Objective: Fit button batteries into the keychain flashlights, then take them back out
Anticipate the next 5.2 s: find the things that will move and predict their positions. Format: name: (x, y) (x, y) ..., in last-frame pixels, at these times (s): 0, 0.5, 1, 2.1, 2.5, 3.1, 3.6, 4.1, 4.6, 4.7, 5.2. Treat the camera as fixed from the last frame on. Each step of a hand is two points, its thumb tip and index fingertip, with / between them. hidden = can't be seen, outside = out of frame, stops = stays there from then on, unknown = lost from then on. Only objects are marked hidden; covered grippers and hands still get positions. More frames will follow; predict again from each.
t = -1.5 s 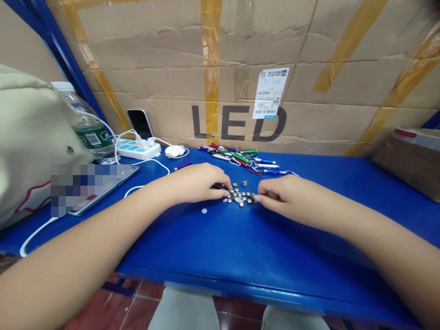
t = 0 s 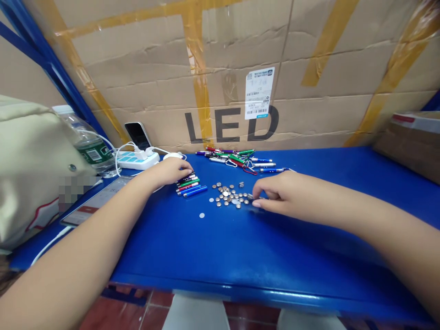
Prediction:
silver keychain flashlight: (218, 159) (218, 159) (218, 160) (230, 173) (232, 171) (234, 169) (239, 172) (237, 174) (247, 177) (249, 177) (250, 184)
silver carabiner clip: (232, 163) (232, 163) (232, 163) (245, 167) (242, 172) (246, 170) (250, 164) (251, 168) (255, 165) (255, 163) (261, 156)
left hand: (193, 170)/(193, 175) (188, 168)/(189, 171) (210, 162)/(211, 162) (249, 175)/(253, 160) (247, 171)/(250, 171) (252, 164)/(243, 179) (259, 171)/(252, 188) (254, 171)/(253, 187) (259, 179)/(260, 189) (258, 181)/(259, 190) (253, 185)/(251, 194)
right hand: (255, 202)/(256, 203) (255, 200)/(256, 203) (256, 187)/(258, 190) (257, 165)/(256, 179) (251, 173)/(259, 183) (248, 179)/(247, 180) (256, 174)/(259, 183) (251, 175)/(253, 186) (258, 171)/(259, 179) (257, 169)/(259, 178) (259, 162)/(270, 178)

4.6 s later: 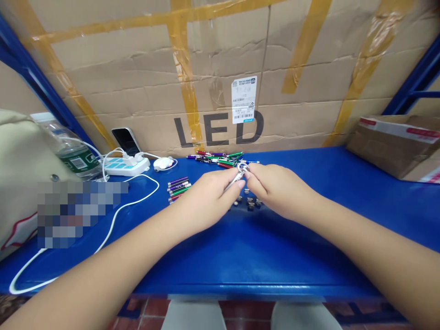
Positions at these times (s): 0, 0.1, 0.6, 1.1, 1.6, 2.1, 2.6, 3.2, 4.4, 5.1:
silver keychain flashlight: (235, 180) (237, 179) (237, 186) (219, 167) (218, 166) hidden hidden (232, 184) (229, 178) (229, 179)
silver carabiner clip: (243, 168) (243, 166) (247, 159) (242, 170) (245, 166) (268, 174) (273, 186) hidden hidden hidden
left hand: (245, 181)/(247, 191) (244, 183)/(246, 192) (240, 188)/(239, 196) (241, 174)/(242, 173) (244, 165)/(241, 172) (223, 154)/(233, 169) (233, 167)/(237, 176) (239, 189)/(244, 184) (237, 178)/(232, 197) (236, 180)/(233, 191)
right hand: (245, 174)/(247, 181) (244, 172)/(246, 180) (244, 166)/(255, 180) (241, 175)/(257, 198) (240, 170)/(260, 189) (262, 176)/(275, 188) (267, 186)/(290, 196) (241, 173)/(255, 192) (238, 186)/(241, 189) (238, 186)/(245, 190)

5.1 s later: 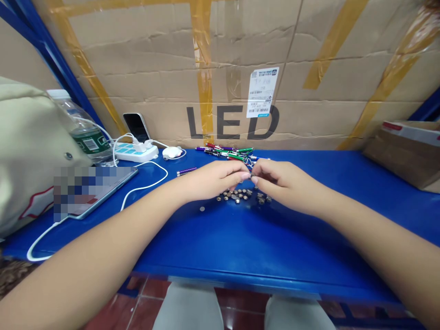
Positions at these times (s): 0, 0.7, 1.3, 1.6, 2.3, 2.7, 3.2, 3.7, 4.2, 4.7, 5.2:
silver keychain flashlight: (244, 171) (222, 185) (221, 184) (221, 184) (212, 175) (191, 169) (188, 173) (188, 177) (188, 177) hidden hidden
red carabiner clip: hidden hidden hidden hidden (250, 169) (250, 169) (250, 169) (250, 169) (250, 169) (244, 161) (232, 142)
small metal flashlight end cap: (253, 177) (255, 198) (255, 202) stops
left hand: (251, 173)/(245, 184) (227, 190)/(229, 190) (227, 192)/(229, 193) (225, 191)/(228, 191) (219, 182)/(222, 181) (200, 164)/(199, 165) (196, 165)/(197, 167) (202, 171)/(200, 172) (202, 166)/(200, 167) (213, 161)/(213, 160) (237, 156)/(243, 156)
right hand: (251, 180)/(257, 184) (261, 200)/(264, 204) (258, 201)/(264, 205) (256, 192)/(258, 195) (254, 191)/(256, 196) (253, 191)/(254, 196) (251, 192)/(254, 198) (259, 170)/(257, 174) (254, 168)/(254, 169) (247, 158)/(249, 163) (237, 144)/(244, 155)

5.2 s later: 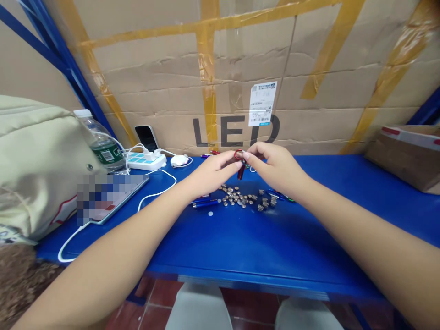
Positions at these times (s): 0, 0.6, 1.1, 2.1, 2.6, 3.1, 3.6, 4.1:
red keychain flashlight: (241, 170) (231, 164) (236, 161) (242, 168) hidden hidden hidden (234, 177)
red carabiner clip: (239, 156) hidden hidden hidden hidden (249, 159) (249, 160) (253, 153)
left hand: (242, 164)/(247, 164) (244, 163)/(247, 161) (243, 154)/(232, 168) (248, 156)/(237, 174) (246, 156)/(234, 174) (238, 154)/(236, 171) (242, 158)/(236, 176) (249, 154)/(247, 175)
right hand: (242, 153)/(248, 163) (243, 162)/(256, 177) (242, 167)/(255, 174) (243, 171)/(243, 170) (240, 170)/(241, 172) (245, 164)/(250, 166) (245, 165)/(250, 165) (248, 159)/(253, 166)

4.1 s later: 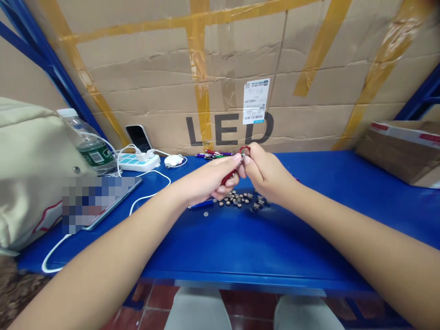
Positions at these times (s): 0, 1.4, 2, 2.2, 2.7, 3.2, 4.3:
red keychain flashlight: (228, 176) hidden hidden hidden (239, 176) (235, 172) (235, 170)
red carabiner clip: (245, 150) (287, 171) (305, 190) (299, 196) stops
left hand: (243, 152)/(241, 174) (245, 166)/(243, 182) (252, 179)/(246, 191) (254, 184)/(244, 193) (240, 178)/(243, 180) (240, 176)/(234, 174) (240, 174)/(236, 174)
right hand: (242, 157)/(247, 164) (282, 172)/(300, 176) (301, 193)/(314, 192) (289, 179)/(310, 185) (241, 174)/(256, 193) (241, 173)/(257, 183) (240, 171)/(249, 180)

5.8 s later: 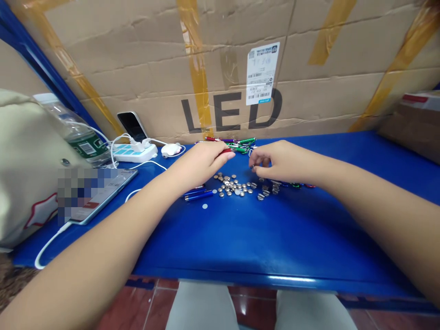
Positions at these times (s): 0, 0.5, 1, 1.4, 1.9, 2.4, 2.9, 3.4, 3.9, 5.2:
red keychain flashlight: (225, 151) (227, 157) (233, 164) (236, 164) (234, 170) (227, 175) (226, 177) (226, 177) (225, 176) (190, 165)
left hand: (235, 153)/(225, 161) (236, 159)/(226, 168) (238, 168)/(234, 169) (243, 168)/(236, 169) (244, 171)/(228, 182) (230, 179)/(230, 185) (228, 181)/(231, 183) (228, 181)/(232, 184) (227, 179)/(232, 181) (197, 155)/(198, 157)
right hand: (259, 172)/(251, 169) (261, 175)/(259, 178) (244, 158)/(250, 175) (242, 162)/(253, 174) (241, 169)/(250, 176) (244, 179)/(255, 184) (244, 182)/(256, 186) (251, 178)/(250, 178) (265, 169)/(260, 171) (267, 173)/(267, 177)

